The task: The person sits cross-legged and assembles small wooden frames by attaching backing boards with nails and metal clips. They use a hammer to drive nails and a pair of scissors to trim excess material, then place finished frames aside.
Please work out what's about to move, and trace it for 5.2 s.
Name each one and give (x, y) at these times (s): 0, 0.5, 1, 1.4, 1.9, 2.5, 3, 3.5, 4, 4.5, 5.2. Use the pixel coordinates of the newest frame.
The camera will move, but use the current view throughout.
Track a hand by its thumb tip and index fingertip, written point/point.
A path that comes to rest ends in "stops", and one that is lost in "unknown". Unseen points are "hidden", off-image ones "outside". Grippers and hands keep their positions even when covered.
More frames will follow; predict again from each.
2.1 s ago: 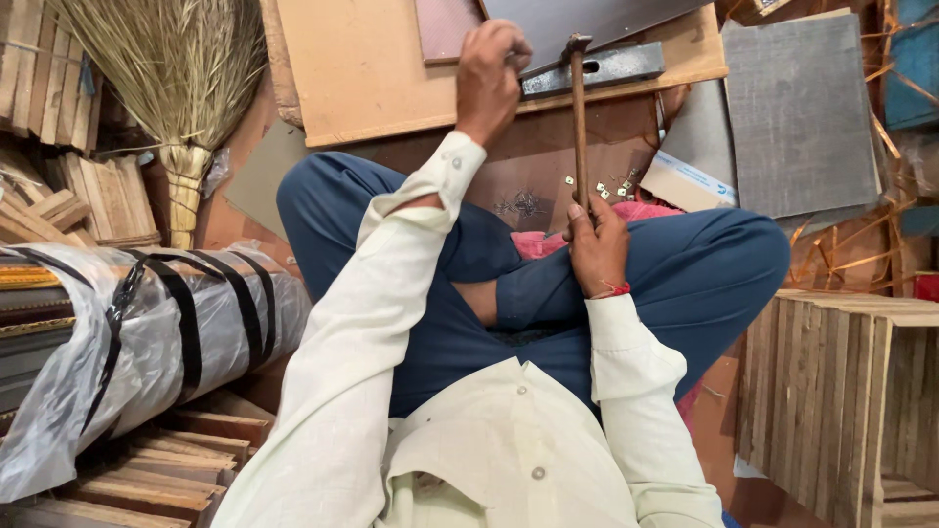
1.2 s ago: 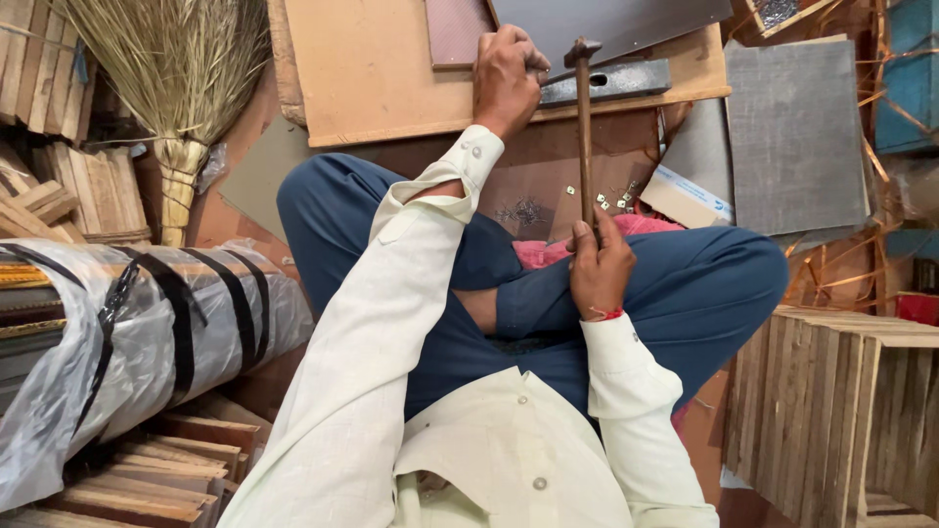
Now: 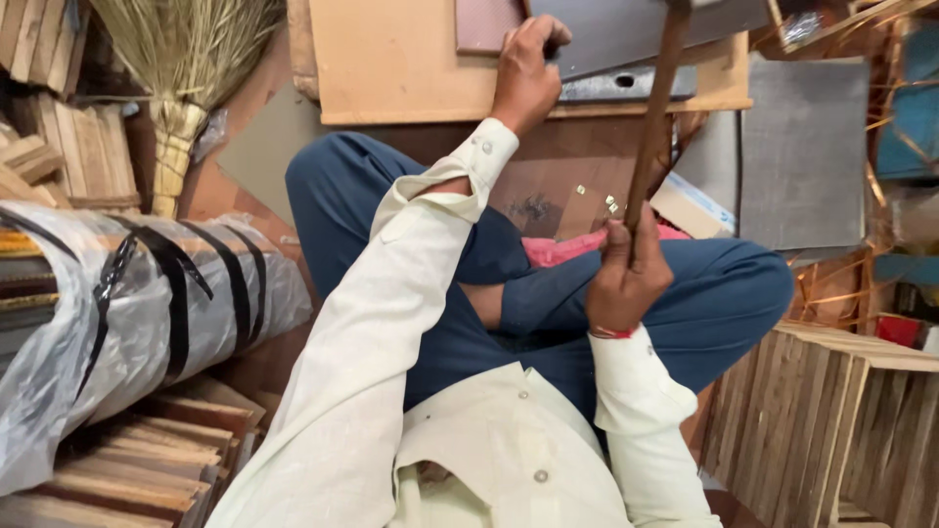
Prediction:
wooden-handled hammer: (653, 117) (605, 143) (545, 247) (534, 263) stops
wooden frame with dark backing board: (631, 26) (637, 7) outside (642, 38) (619, 38) (574, 40) (589, 28) (611, 17) outside (575, 25) (555, 26)
left hand: (542, 64)/(560, 41) (543, 62)/(557, 36) (554, 52)/(532, 42) (587, 15)/(590, 16) outside outside/(724, 5) outside outside outside (539, 136)/(554, 150) (560, 208)/(557, 197)
right hand: (613, 220)/(625, 197) (597, 225)/(593, 222) (550, 264)/(531, 256) (575, 258)/(576, 237) (580, 270)/(579, 254) (592, 262)/(589, 245) (592, 261)/(591, 245) (594, 262)/(591, 246) (589, 266)/(584, 250) (584, 274)/(579, 258) (618, 317)/(634, 301)

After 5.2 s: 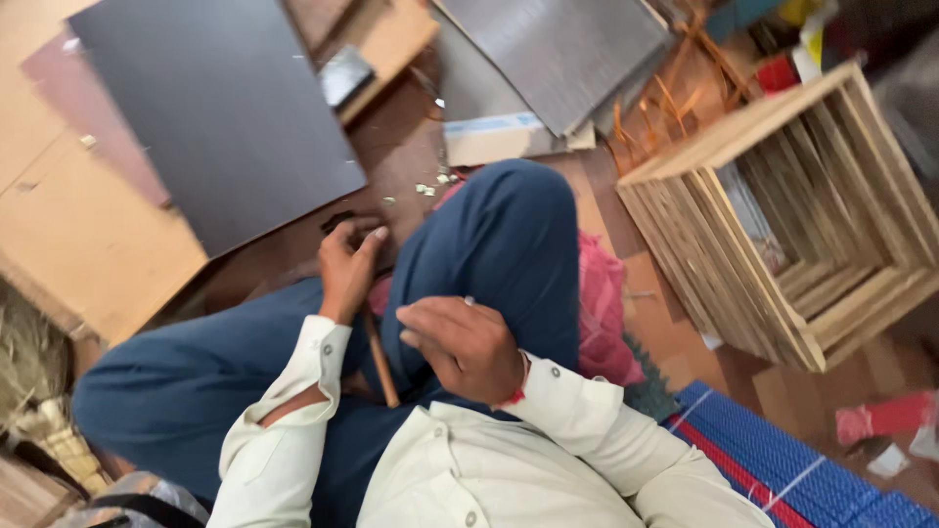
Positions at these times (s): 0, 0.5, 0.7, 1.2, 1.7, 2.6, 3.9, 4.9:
wooden frame with dark backing board: (220, 110) (220, 110) (220, 110) (220, 110) (220, 110) (220, 110) (163, 196) (248, 309)
orange-handled scissors: hidden hidden (437, 103) (454, 136) (434, 149) (365, 111) (459, 188) (485, 284)
left hand: (380, 231)/(374, 222) (455, 152)/(443, 142) (465, 144)/(459, 137) (444, 132)/(451, 118) (452, 147)/(453, 147) (350, 113)/(339, 109) outside (161, 320)/(178, 292)
right hand: (415, 336)/(409, 316) (547, 189)/(540, 178) (531, 168)/(534, 152) (553, 188)/(548, 176) (599, 184)/(590, 177) (417, 158)/(402, 122) (443, 276)/(445, 198) (529, 377)/(488, 267)

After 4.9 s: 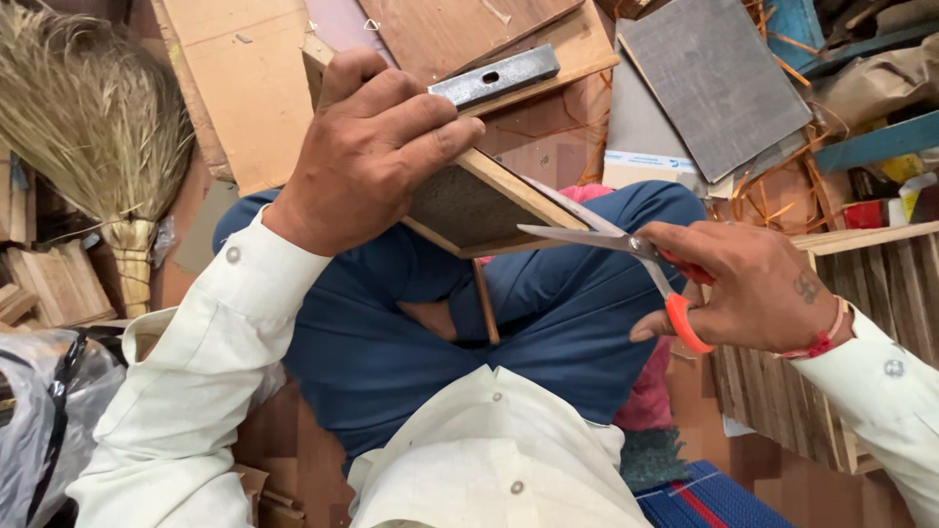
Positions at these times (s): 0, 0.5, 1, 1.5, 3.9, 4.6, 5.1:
wooden frame with dark backing board: (455, 183) (461, 182) (467, 186) (466, 184) (448, 75) (432, 84) (432, 84)
orange-handled scissors: (638, 246) (644, 250) (635, 238) (631, 233) (669, 365) hidden hidden
left hand: (438, 146)/(465, 130) (454, 151)/(477, 132) (475, 156)/(500, 136) (497, 146)/(532, 107) (437, 99)/(446, 86) (517, 214)/(520, 210) (529, 164)/(532, 160)
right hand: (641, 337)/(645, 235) (665, 295)/(657, 241) (636, 302)/(644, 242) (629, 307)/(638, 233) (665, 357)/(666, 329) (610, 155)/(618, 146) (557, 156)/(552, 145)

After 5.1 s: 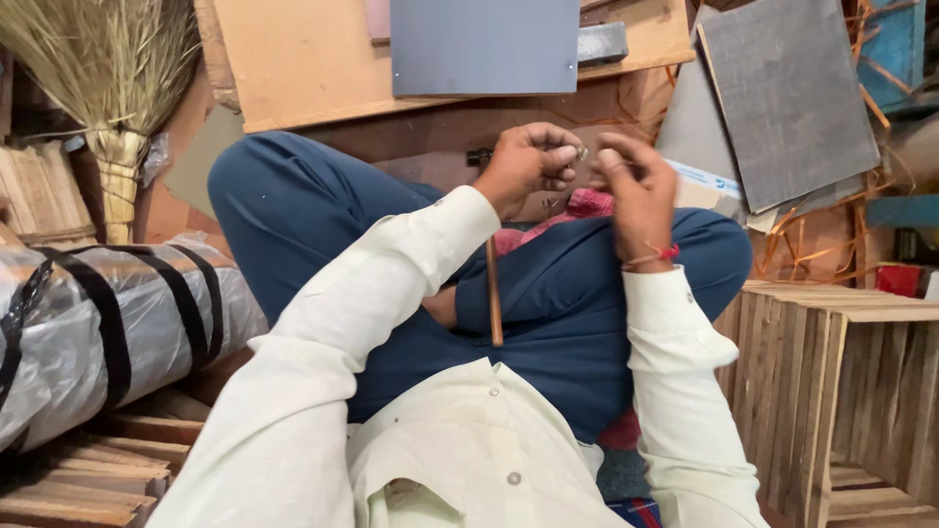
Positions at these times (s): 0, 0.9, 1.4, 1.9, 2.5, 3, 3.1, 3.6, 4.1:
wooden frame with dark backing board: (484, 37) outside outside (500, 0) (504, 12) (508, 18) (509, 20) (508, 25) outside
small metal hanger clip: (581, 151) (534, 107) (508, 82) (512, 84) (512, 91) (510, 93) (510, 94) (502, 59) (502, 59)
left hand: (568, 154)/(572, 149) (494, 75)/(492, 69) (496, 100)/(498, 95) (496, 106)/(503, 102) (501, 110)/(508, 112) (504, 110)/(511, 111) (504, 111)/(511, 113) (486, 113)/(488, 112) (422, 44)/(421, 51)
right hand: (603, 155)/(600, 141) (551, 127)/(546, 123) (527, 102)/(522, 104) (529, 106)/(524, 108) (533, 113)/(523, 116) (532, 110)/(526, 113) (532, 110)/(526, 113) (582, 105)/(586, 104) (609, 47)/(617, 29)

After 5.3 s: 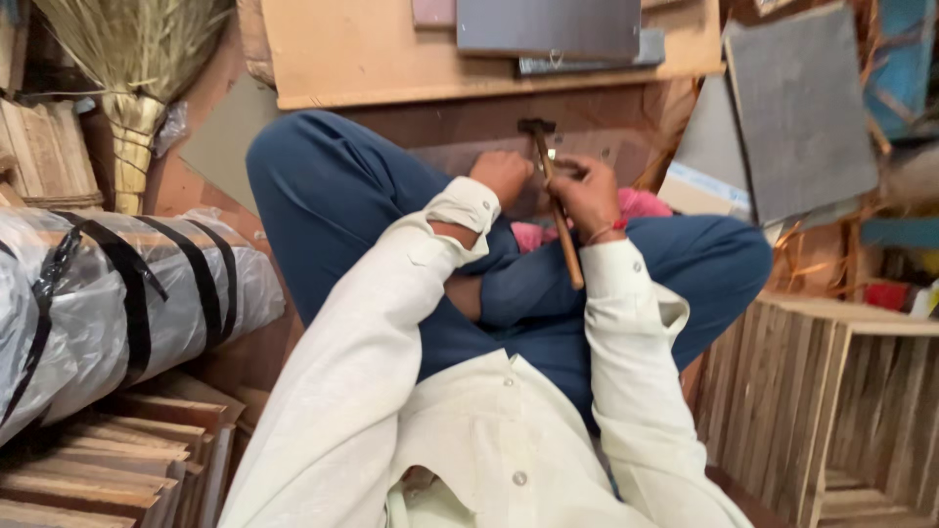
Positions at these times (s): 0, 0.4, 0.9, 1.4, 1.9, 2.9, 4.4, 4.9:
wooden-handled hammer: (558, 205) (562, 196) (553, 217) (548, 205) (565, 212) (600, 123) (597, 139) (505, 222)
wooden frame with dark backing board: (549, 22) (549, 22) (549, 22) outside outside outside outside outside
left hand: (519, 176)/(521, 175) (533, 164)/(534, 164) (539, 130)/(555, 130) (539, 35)/(547, 35) (540, 46)/(548, 42) (539, 44)/(548, 45) (533, 32)/(543, 14) (479, 19)/(468, 25)
right hand: (553, 183)/(556, 161) (560, 180)/(566, 163) (560, 209)/(561, 194) (545, 205)/(539, 189) (546, 240)/(545, 227) (599, 209)/(608, 185) (595, 216)/(599, 206) (526, 238)/(518, 227)

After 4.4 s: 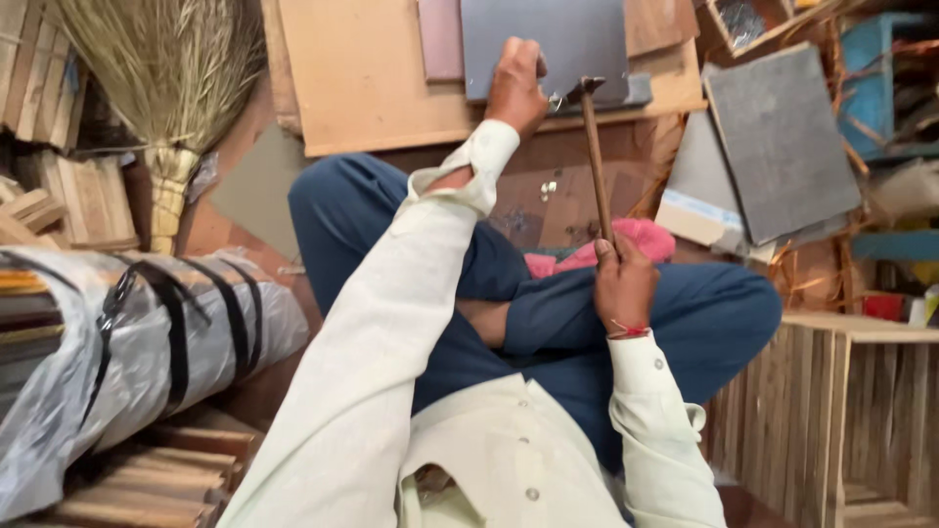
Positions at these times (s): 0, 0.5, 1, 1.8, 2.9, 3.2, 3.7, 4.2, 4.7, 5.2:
wooden-handled hammer: (597, 173) (515, 252) stops
wooden frame with dark backing board: (546, 37) (545, 21) (635, 66) (516, 71) (531, 60) (518, 61) (543, 70) (546, 66) (545, 62) (562, 92)
left hand: (531, 81)/(540, 66) (483, 72)/(472, 77) (548, 174)/(553, 156) (487, 69)/(491, 56) (527, 125)/(530, 123) (502, 110)/(508, 116) (526, 98)/(529, 121) (535, 102)/(534, 99) (542, 98)/(547, 99) (535, 88)/(531, 79)
right hand: (599, 243)/(601, 234) (534, 266)/(526, 256) (667, 175)/(673, 151) (531, 233)/(532, 223) (568, 182)/(566, 173) (576, 173)/(575, 170) (582, 101)/(578, 96) (565, 101)/(561, 96) (565, 114)/(557, 96) (532, 224)/(535, 212)

